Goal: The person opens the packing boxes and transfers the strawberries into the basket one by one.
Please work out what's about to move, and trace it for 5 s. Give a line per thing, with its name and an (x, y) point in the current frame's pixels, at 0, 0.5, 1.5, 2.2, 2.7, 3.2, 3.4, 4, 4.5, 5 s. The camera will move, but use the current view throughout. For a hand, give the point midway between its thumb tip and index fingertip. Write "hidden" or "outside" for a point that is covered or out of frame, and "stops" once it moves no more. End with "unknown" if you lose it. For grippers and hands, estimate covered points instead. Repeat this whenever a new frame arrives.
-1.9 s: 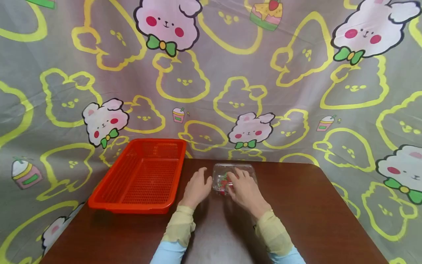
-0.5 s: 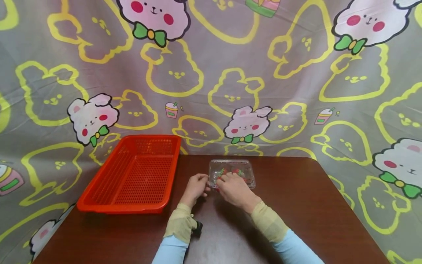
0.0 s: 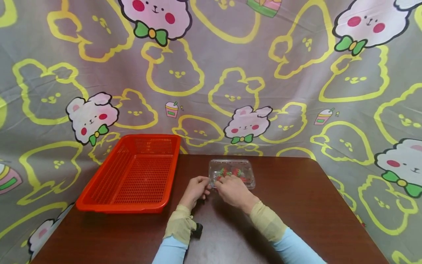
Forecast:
right hand: (219, 189) (217, 188) (215, 187) (215, 189) (214, 188) (216, 181) (215, 176) (215, 165) (214, 157) (219, 145)

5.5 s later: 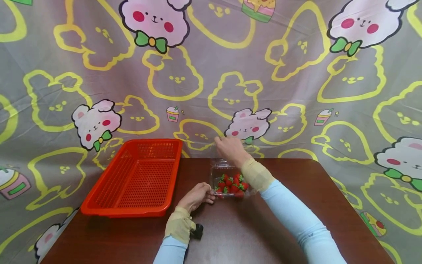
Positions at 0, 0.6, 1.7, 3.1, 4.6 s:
left hand: (211, 191) (210, 194) (201, 187) (130, 164) unknown
right hand: (220, 145) (220, 147) (233, 158) (227, 178) (231, 186)

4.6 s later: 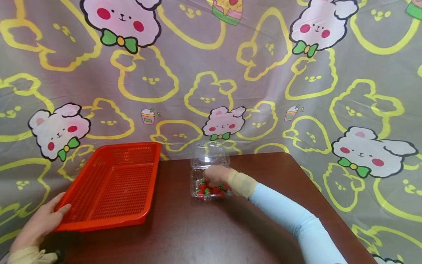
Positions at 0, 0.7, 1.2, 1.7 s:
red strawberry with green leaves: (206, 180) (206, 180) (205, 170) (191, 155)
right hand: (211, 184) (211, 185) (209, 173) (193, 154)

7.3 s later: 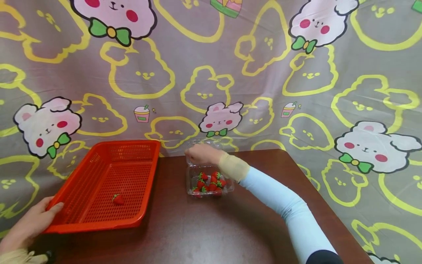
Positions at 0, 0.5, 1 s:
right hand: (190, 160) (200, 177) (200, 183)

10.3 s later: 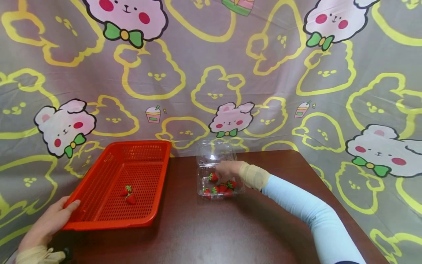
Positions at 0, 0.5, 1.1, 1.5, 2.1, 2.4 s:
red strawberry with green leaves: (225, 177) (224, 177) (224, 174) (223, 171) (214, 164) (207, 158)
right hand: (225, 181) (223, 181) (223, 175) (222, 170) (217, 158) (209, 154)

